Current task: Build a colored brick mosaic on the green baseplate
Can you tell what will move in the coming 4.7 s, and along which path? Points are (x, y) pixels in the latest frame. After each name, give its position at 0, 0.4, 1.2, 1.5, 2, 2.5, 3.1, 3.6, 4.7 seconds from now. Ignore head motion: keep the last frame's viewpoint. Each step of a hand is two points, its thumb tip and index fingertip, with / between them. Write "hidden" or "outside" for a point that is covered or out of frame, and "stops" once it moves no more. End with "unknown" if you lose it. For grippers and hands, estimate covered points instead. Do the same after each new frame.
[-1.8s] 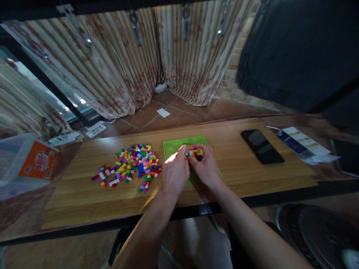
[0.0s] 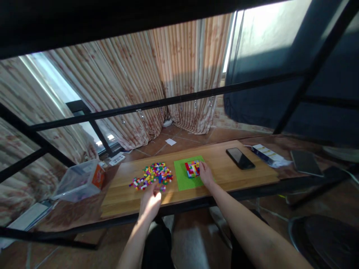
small lilac brick: hidden hidden hidden (165, 179) (189, 187) (201, 180) (194, 175) stops
left hand: (158, 191)/(159, 183) (138, 229)/(135, 221) (173, 241)/(169, 222) (176, 237)/(172, 221) (181, 235)/(178, 220) (184, 233)/(182, 218) (185, 234)/(182, 219) (185, 235)/(182, 220) (181, 234)/(178, 219)
right hand: (201, 162)/(198, 162) (201, 166)/(198, 165) (168, 180)/(165, 179) (165, 178)/(164, 180) (188, 188)/(187, 187) (203, 181)/(201, 181) (195, 176)/(193, 177) (196, 178)/(194, 177) (191, 203)/(186, 199)

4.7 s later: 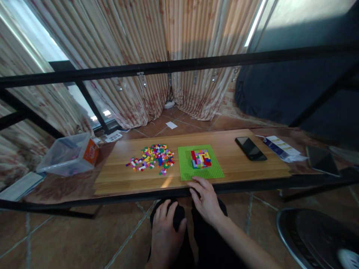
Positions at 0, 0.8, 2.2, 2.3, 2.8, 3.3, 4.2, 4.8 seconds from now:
small white brick: hidden hidden (142, 168) (142, 168) (142, 166) (158, 165) (193, 170) (199, 164)
left hand: (179, 219)/(177, 204) (161, 176)/(159, 168) (142, 170)/(142, 166) (142, 170)/(143, 166) (143, 166)/(144, 166) (160, 165)/(160, 166) (195, 174)/(191, 168) (196, 172)/(196, 164)
right hand: (194, 190)/(187, 185) (183, 191)/(178, 191) (186, 190)/(180, 190) (186, 189)/(180, 190) (185, 189)/(180, 190) (187, 185)/(181, 185) (198, 170)/(193, 170) (203, 165)/(201, 164)

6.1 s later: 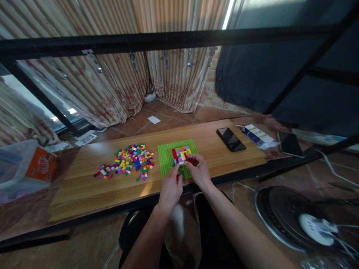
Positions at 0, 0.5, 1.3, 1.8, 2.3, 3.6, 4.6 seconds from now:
left hand: (180, 176)/(181, 164) (178, 172)/(177, 166) stops
right hand: (186, 161)/(188, 158) (190, 160)/(188, 158) (177, 171)/(175, 171) (191, 159)/(192, 157) (191, 159)/(188, 158) (185, 161)/(182, 161) (184, 159)/(182, 162)

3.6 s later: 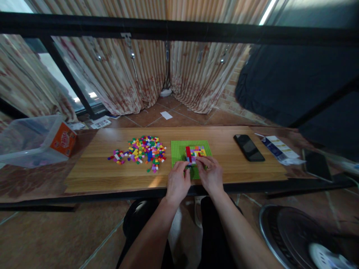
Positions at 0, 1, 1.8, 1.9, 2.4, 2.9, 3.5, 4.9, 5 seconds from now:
left hand: (187, 170)/(192, 164) (187, 171)/(192, 164) (187, 170)/(192, 164) (187, 170)/(192, 164) (188, 171)/(192, 164) (183, 169)/(187, 163) (153, 169)/(155, 164) (180, 165)/(182, 162) (183, 166)/(184, 162)
right hand: (198, 161)/(195, 160) (198, 159)/(194, 161) (204, 160)/(199, 157) (205, 160)/(199, 155) (203, 161)/(196, 158) (203, 162)/(201, 151) (207, 158)/(204, 155) (192, 163)/(188, 159) (188, 164)/(185, 159)

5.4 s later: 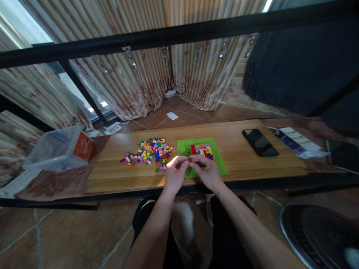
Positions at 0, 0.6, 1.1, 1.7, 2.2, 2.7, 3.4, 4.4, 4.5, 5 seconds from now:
small red brick: (189, 160) (202, 157) (208, 156) (195, 160) (171, 163) (170, 163) hidden hidden hidden hidden
small green brick: hidden hidden hidden hidden hidden (150, 162) (186, 158) (203, 156) stops
left hand: (188, 162)/(189, 161) (180, 162)/(182, 163) (171, 161)/(175, 159) (171, 162)/(174, 156) (142, 168)/(144, 161) (148, 165)/(149, 164) (185, 162)/(188, 158) (201, 157)/(205, 156) (201, 157)/(204, 156) (199, 165)/(204, 156)
right hand: (190, 164)/(188, 159) (202, 158)/(200, 154) (210, 156)/(209, 155) (197, 162)/(195, 162) (173, 167)/(170, 166) (174, 165)/(170, 166) (211, 154)/(208, 153) (220, 154)/(214, 153) stops

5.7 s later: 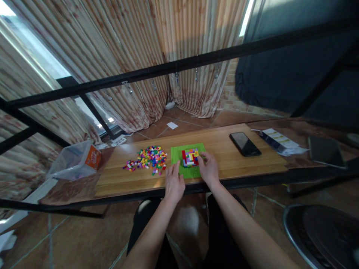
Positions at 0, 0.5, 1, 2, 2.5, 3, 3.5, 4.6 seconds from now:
left hand: (180, 175)/(181, 161) (160, 191)/(162, 181) (162, 189)/(161, 178) (161, 192)/(163, 181) (160, 194)/(161, 184) (146, 177)/(147, 169) (155, 164)/(155, 160) (155, 162)/(155, 156)
right hand: (199, 156)/(199, 154) (190, 157)/(196, 150) (192, 159)/(196, 152) (200, 159)/(199, 153) (209, 157)/(209, 153) stops

